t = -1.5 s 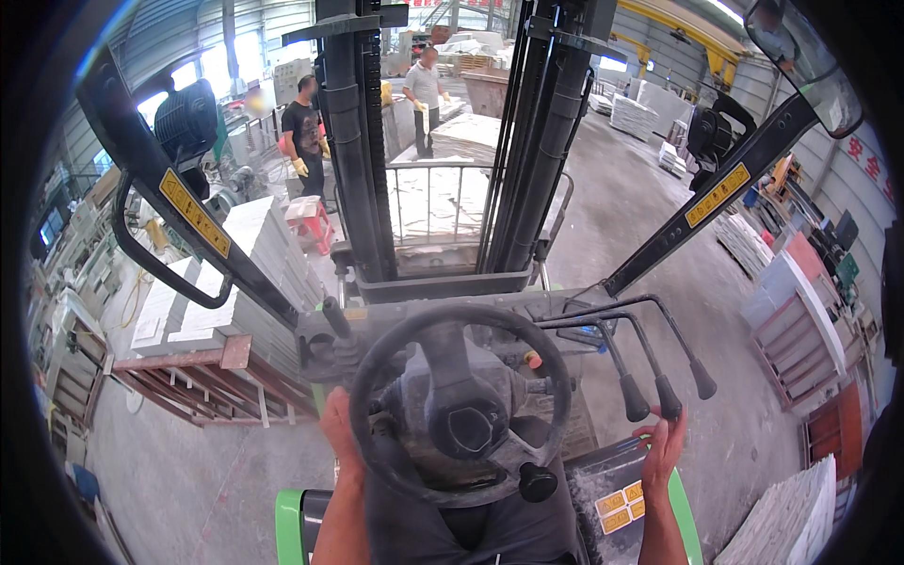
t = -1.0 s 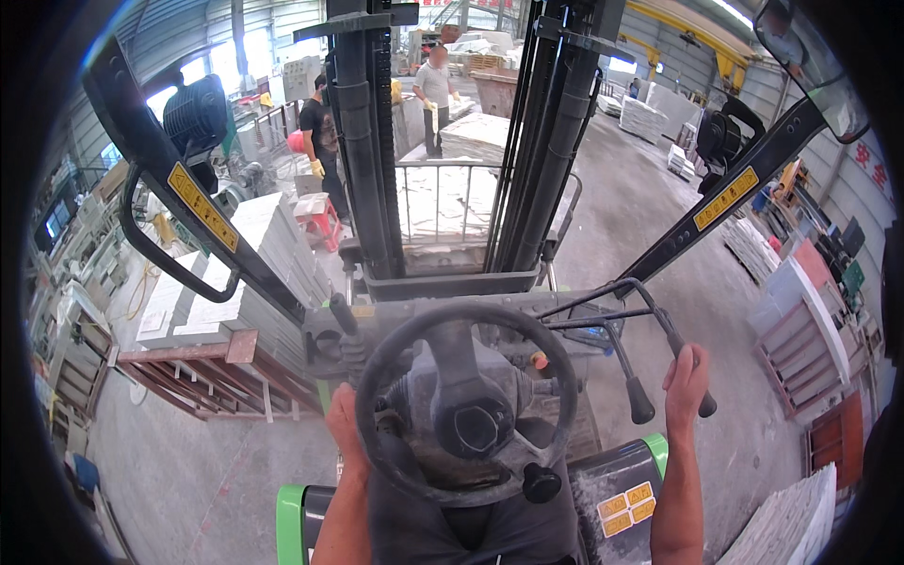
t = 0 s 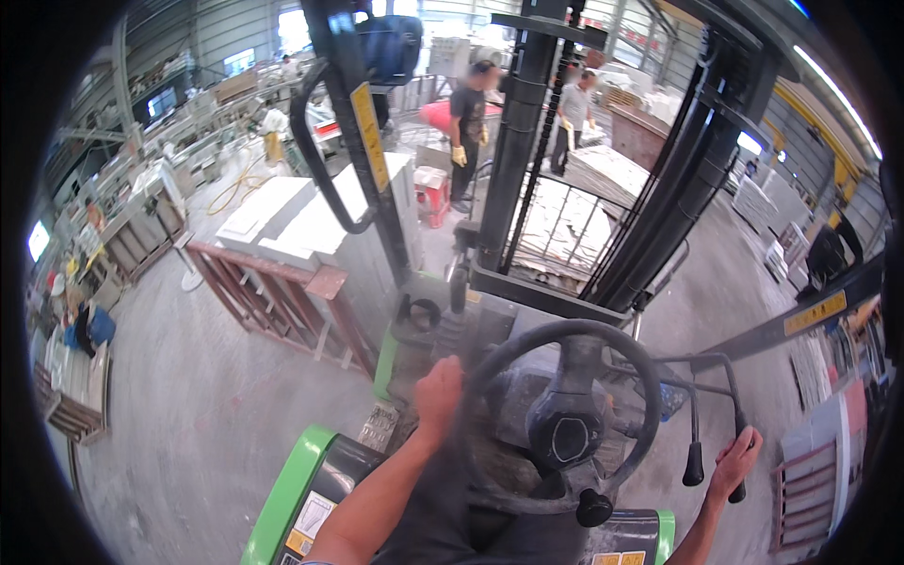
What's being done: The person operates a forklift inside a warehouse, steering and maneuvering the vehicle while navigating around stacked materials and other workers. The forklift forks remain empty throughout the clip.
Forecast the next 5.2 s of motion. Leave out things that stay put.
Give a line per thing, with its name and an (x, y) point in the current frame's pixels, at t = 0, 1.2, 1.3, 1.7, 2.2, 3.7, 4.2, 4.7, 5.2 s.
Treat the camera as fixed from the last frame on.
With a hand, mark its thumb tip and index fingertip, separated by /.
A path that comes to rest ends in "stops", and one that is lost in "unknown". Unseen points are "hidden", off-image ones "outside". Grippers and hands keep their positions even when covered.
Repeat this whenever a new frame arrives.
black steering wheel: (562, 418) (562, 418) (570, 384) (551, 389) (544, 416) (511, 447) (482, 516) outside outside
black-handled tilt lever: (740, 441) (718, 458) stops
left hand: (460, 370)/(453, 371) (437, 351)/(438, 364) (434, 354)/(435, 357) (425, 359)/(424, 369) (427, 369)/(431, 385) (386, 398)/(391, 412) (388, 451)/(384, 449) (340, 515)/(334, 507) (358, 501)/(364, 510)
right hand: (750, 429)/(745, 428) (616, 485)/(645, 464) (545, 478)/(569, 455) (542, 466)/(549, 468) (575, 474)/(581, 478) (615, 449)/(618, 450) (616, 529)/(618, 527) outside outside

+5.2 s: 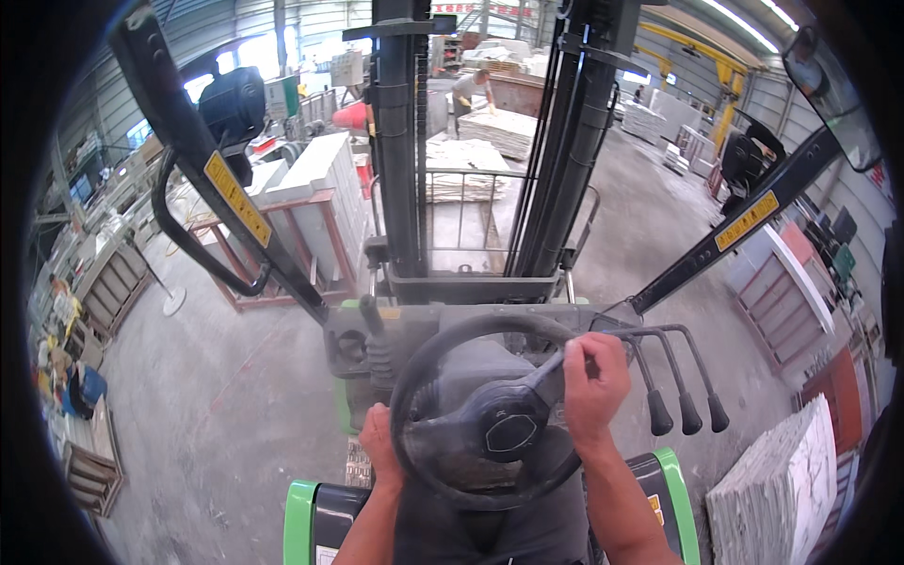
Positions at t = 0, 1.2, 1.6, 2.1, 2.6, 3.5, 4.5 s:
black steering wheel: (497, 414) (527, 451) (493, 454) (440, 479) stops
black-handled tilt lever: (689, 414) (689, 414) (689, 414) (689, 414) (689, 414) hidden (699, 450)
black-handled lift lever: (658, 414) (658, 414) (658, 414) (615, 504) (626, 523) stops
left hand: (382, 411)/(390, 423) (439, 467)/(437, 459) (375, 460)/(376, 457) (315, 451)/(329, 463) (323, 493)/(326, 491) (388, 509)/(383, 502) (360, 475)/(371, 485)
right hand: (572, 347)/(577, 348) (633, 523)/(641, 520) (602, 537)/(610, 533) (596, 538)/(600, 528) outside outside/(685, 560) (703, 466)/(706, 463)

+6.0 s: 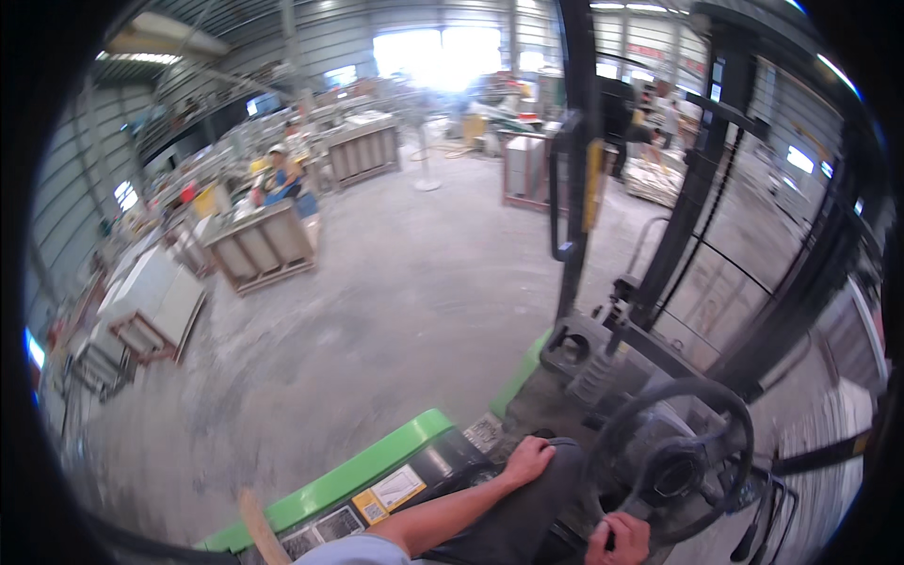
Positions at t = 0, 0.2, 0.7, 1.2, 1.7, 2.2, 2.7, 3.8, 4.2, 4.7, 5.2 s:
black steering wheel: (670, 463) (670, 458) (641, 416) (602, 420) (601, 435) (611, 346) (656, 343) (631, 369) (683, 380) (694, 432) (676, 447)
left hand: (557, 450)/(551, 442) (572, 435)/(571, 430) (564, 407)/(561, 407) (501, 400)/(501, 402) (521, 490)/(527, 479) (583, 450)/(581, 444) (631, 446)/(625, 441) (597, 468)/(588, 470) (615, 477)/(613, 473) (597, 525)/(596, 519) (598, 527)/(600, 517)
right hand: (604, 525)/(612, 517) (617, 476)/(625, 473) (636, 388)/(644, 390) (529, 350)/(529, 349) (516, 369)/(517, 365) (579, 320)/(588, 315) (648, 330)/(655, 327) (638, 281)/(644, 285) (703, 287)/(705, 287) (740, 442)/(743, 445) (611, 425)/(619, 420)

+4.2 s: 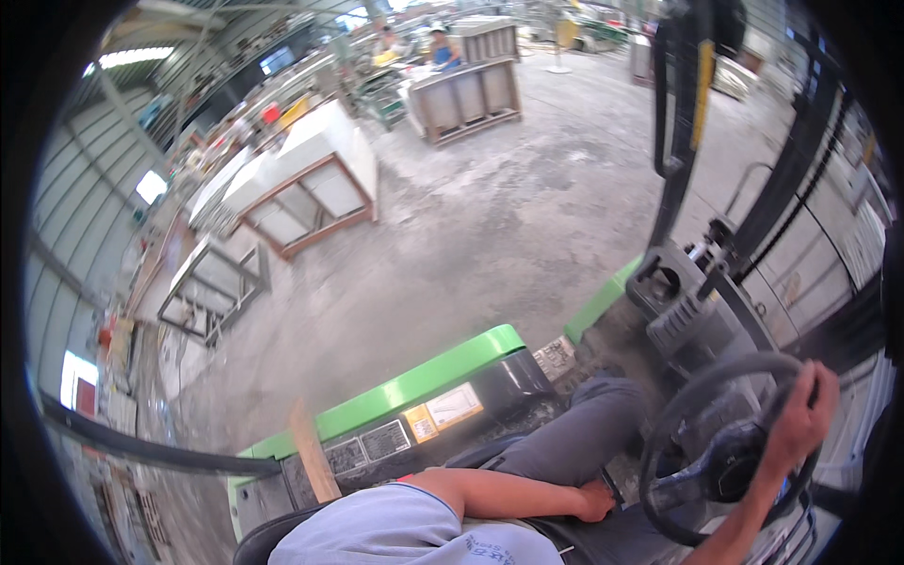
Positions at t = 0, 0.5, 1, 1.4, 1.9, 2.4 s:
black steering wheel: (729, 452) (677, 534) outside outside (645, 456) (544, 535)
left hand: (597, 516)/(601, 508) (552, 552)/(558, 543) (543, 560)/(555, 549) (564, 563)/(574, 548) (526, 519)/(533, 515) outside/(523, 555)
right hand: (808, 374)/(809, 373) outside (551, 519)/(561, 523) (802, 529)/(799, 539) (628, 549)/(626, 546) (594, 471)/(614, 463)

